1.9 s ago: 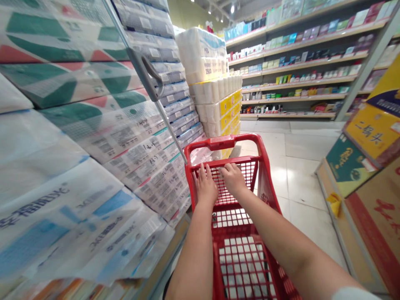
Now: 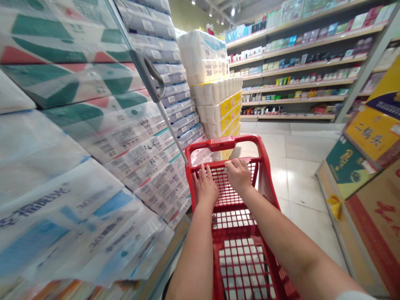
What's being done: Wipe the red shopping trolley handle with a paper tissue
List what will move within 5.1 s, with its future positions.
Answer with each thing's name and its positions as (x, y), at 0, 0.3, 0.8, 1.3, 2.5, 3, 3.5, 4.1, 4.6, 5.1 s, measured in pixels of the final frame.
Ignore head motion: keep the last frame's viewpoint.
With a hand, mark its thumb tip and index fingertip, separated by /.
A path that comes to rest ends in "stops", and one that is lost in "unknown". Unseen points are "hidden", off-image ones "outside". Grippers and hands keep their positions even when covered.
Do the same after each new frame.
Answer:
crumpled paper tissue: (227, 167) (228, 167) (228, 169) (229, 173) (228, 175) (230, 176) (233, 167) (235, 171) (242, 167) (237, 163)
right hand: (230, 168)/(227, 168) (230, 168)/(227, 165) (231, 173)/(227, 172) (232, 178)/(229, 176) (232, 184)/(227, 183) (231, 183)/(227, 184) (235, 173)/(232, 173) (238, 173)/(232, 172) (244, 170)/(239, 170) (238, 167)/(233, 162)

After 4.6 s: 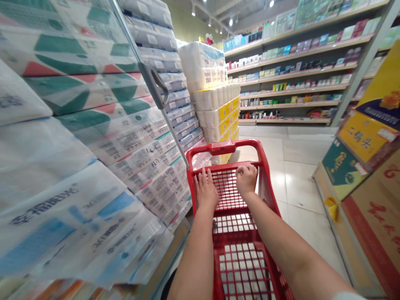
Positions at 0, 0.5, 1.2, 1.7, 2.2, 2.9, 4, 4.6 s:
red shopping trolley: (236, 218) (237, 219) (237, 216) (237, 217) (238, 217) (238, 217) (252, 220) (259, 220)
crumpled paper tissue: (240, 170) (235, 166) (228, 168) (239, 163) (246, 164) (246, 164) (252, 166) (225, 183)
left hand: (213, 187)/(209, 170) (212, 186)/(209, 169) (215, 186)/(214, 168) (216, 185)/(214, 168) (216, 185)/(214, 169) (217, 186)/(214, 169) (226, 183)/(231, 166) (222, 200)/(219, 184)
right hand: (242, 173)/(237, 173) (237, 170)/(232, 165) (231, 171)/(225, 168) (242, 167)/(235, 160) (249, 166)/(244, 157) (249, 166)/(247, 156) (253, 170)/(255, 157) (225, 187)/(222, 176)

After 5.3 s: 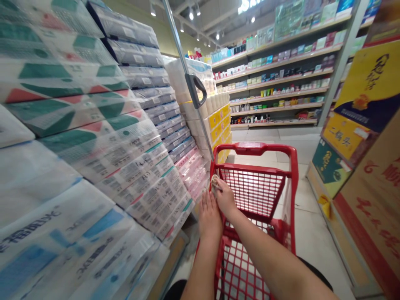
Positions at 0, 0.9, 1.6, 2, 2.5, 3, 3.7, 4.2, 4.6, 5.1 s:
red shopping trolley: (250, 225) (252, 234) (251, 229) (250, 230) (251, 229) (251, 229) (250, 230) stops
crumpled paper tissue: (216, 182) (216, 185) (213, 184) (218, 194) (213, 184) (217, 189) (218, 188) (217, 186) (218, 189) (216, 189)
right hand: (218, 191)/(214, 181) (218, 194)/(216, 183) (216, 193)/(213, 183) (216, 196)/(213, 189) (215, 193)/(212, 182) (217, 192)/(214, 183) (218, 189)/(216, 181) (216, 189)/(215, 183) (217, 193)/(214, 183) (214, 197)/(211, 188)

